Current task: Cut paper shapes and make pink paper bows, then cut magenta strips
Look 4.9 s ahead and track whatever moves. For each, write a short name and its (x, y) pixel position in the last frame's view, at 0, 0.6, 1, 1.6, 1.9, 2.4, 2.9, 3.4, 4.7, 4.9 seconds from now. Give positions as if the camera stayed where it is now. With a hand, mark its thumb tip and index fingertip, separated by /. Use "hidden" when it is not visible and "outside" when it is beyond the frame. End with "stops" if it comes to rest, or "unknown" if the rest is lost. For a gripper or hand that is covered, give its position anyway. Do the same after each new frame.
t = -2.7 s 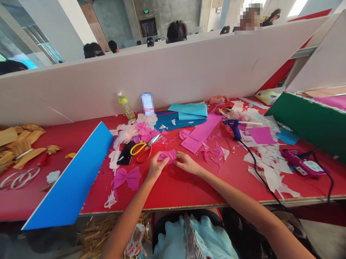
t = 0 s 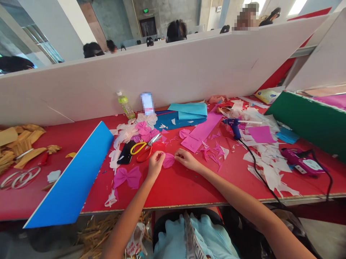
right hand: (175, 157)/(176, 159) (180, 151)/(176, 154) (189, 144)/(185, 145) (175, 156)/(174, 157) (176, 155)/(175, 156) (174, 154)/(173, 155) (167, 155)/(167, 153) (169, 155)/(169, 155) stops

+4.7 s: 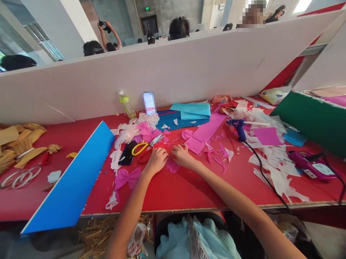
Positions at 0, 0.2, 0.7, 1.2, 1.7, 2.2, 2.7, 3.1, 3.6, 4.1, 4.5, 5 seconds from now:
pleated pink paper bow half: (187, 134) (187, 134) (187, 134) (187, 134) (187, 134) (187, 134) (187, 134) (187, 134) (185, 135) (180, 140) (177, 156) (172, 153)
left hand: (167, 158)/(169, 158) (167, 158)/(169, 158) (168, 158)/(169, 158) (166, 157)/(168, 157) (168, 157)/(168, 158) (167, 158)/(167, 158) (166, 156)/(166, 157) (164, 153)/(164, 154) (164, 154)/(165, 157) (165, 153)/(166, 146) (171, 156)/(172, 154) (168, 152)/(168, 147)
right hand: (173, 157)/(172, 157) (173, 157)/(172, 157) (173, 157)/(172, 158) (174, 155)/(171, 156) (173, 157)/(172, 158) (173, 157)/(172, 158) (176, 149)/(175, 150) (195, 132)/(192, 131) (189, 133)/(189, 135) (184, 140)/(185, 142) (179, 156)/(181, 158) (176, 151)/(179, 156)

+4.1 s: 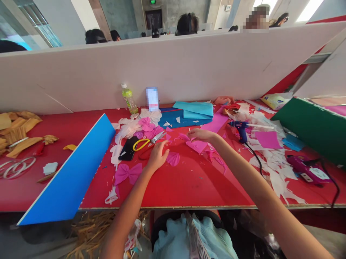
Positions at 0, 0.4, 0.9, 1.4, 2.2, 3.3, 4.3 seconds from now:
pleated pink paper bow half: (183, 138) (180, 153) (175, 150) (184, 141) (184, 153) (182, 153) (182, 151)
left hand: (167, 150)/(169, 143) (173, 153)/(174, 151) (171, 150)/(170, 145) (170, 152)/(171, 150) (172, 157)/(174, 153) (171, 157)/(178, 158) (172, 158)/(179, 158)
right hand: (187, 138)/(187, 141) (182, 154)/(183, 156) (179, 149)/(182, 154) (188, 142)/(189, 144) (192, 148)/(183, 147) (181, 159)/(183, 158) (182, 155)/(184, 157)

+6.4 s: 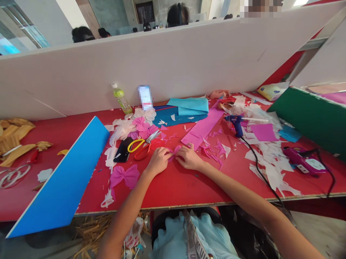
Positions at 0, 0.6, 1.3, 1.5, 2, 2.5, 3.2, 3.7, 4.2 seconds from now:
right hand: (178, 157)/(177, 158) (178, 160)/(176, 151) (178, 161)/(178, 150) (177, 161)/(177, 150) (177, 161)/(178, 151) (177, 161)/(179, 150) (179, 160)/(178, 150) (183, 151)/(182, 144) (187, 148)/(182, 146)

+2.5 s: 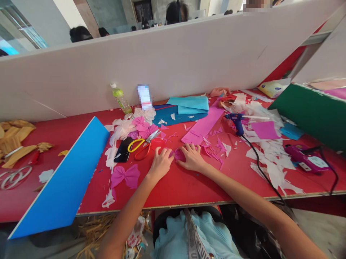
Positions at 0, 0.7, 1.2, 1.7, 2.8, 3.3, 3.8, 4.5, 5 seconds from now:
pleated pink paper bow half: (180, 155) (180, 154) (179, 155) (180, 153) (182, 157) (184, 166) stops
blue hot glue gun: (236, 120) (236, 120) (236, 120) (236, 120) (236, 120) (237, 121) (222, 131) (195, 150) (192, 151)
left hand: (168, 159)/(175, 156) (166, 159)/(175, 155) (168, 159)/(176, 156) (165, 159)/(176, 154) (173, 161)/(181, 156) (171, 160)/(182, 157) (166, 157)/(173, 156) (161, 156)/(166, 155) (162, 156)/(167, 157)
right hand: (177, 161)/(179, 150) (179, 159)/(178, 150) (184, 150)/(182, 143) (188, 147)/(182, 145) (249, 130)/(256, 124) (237, 128)/(242, 125) unknown

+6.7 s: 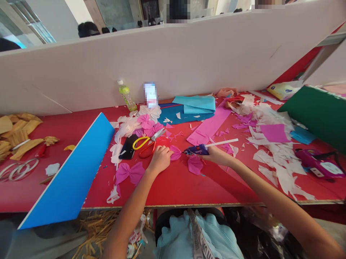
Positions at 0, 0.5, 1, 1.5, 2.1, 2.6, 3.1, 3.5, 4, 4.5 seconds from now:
blue hot glue gun: (199, 150) (199, 150) (198, 151) (198, 151) (210, 141) (251, 116) (242, 124) stops
right hand: (198, 155)/(197, 155) (198, 156)/(198, 156) (198, 156)/(197, 156) (198, 158)/(195, 156) (205, 147)/(202, 144) (243, 121)/(245, 119) (236, 126)/(241, 127) (247, 134)/(252, 131) (202, 151)/(199, 151) (180, 152)/(178, 151)

